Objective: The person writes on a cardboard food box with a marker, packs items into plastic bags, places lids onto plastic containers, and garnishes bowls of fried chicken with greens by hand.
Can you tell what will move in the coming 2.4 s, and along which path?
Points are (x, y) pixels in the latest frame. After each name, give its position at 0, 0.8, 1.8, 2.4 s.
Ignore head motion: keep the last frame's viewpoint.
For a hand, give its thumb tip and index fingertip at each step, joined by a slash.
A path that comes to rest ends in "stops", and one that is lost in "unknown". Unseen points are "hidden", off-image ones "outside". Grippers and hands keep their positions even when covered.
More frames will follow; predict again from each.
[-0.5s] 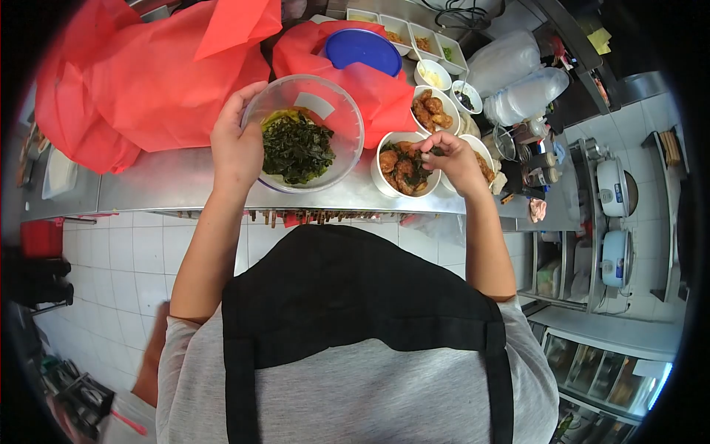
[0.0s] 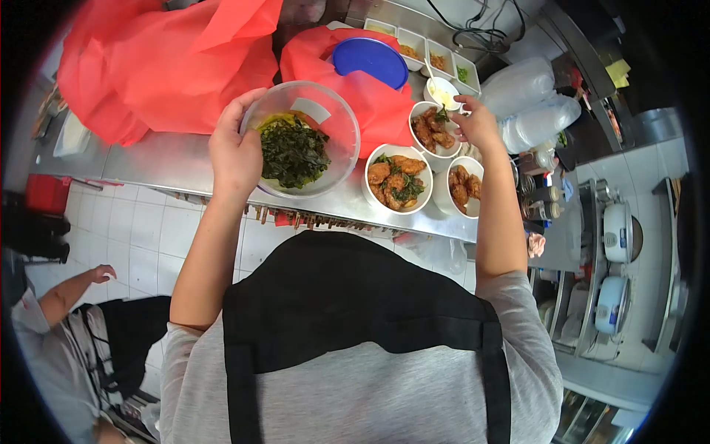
clear plastic tub of greens: (300, 139) (327, 147) (325, 144) (353, 155)
pinch of fried green leaves: (442, 114) (452, 127) stops
pinch of fried green leaves: hidden (360, 123) (486, 172) (477, 187)
left hand: (251, 133)/(264, 94) (274, 144)/(285, 105) (276, 136)/(285, 98) (301, 150)/(323, 109)
right hand: (451, 112)/(454, 103) (371, 119)/(358, 105) (487, 153)/(487, 147) (348, 171)/(337, 162)

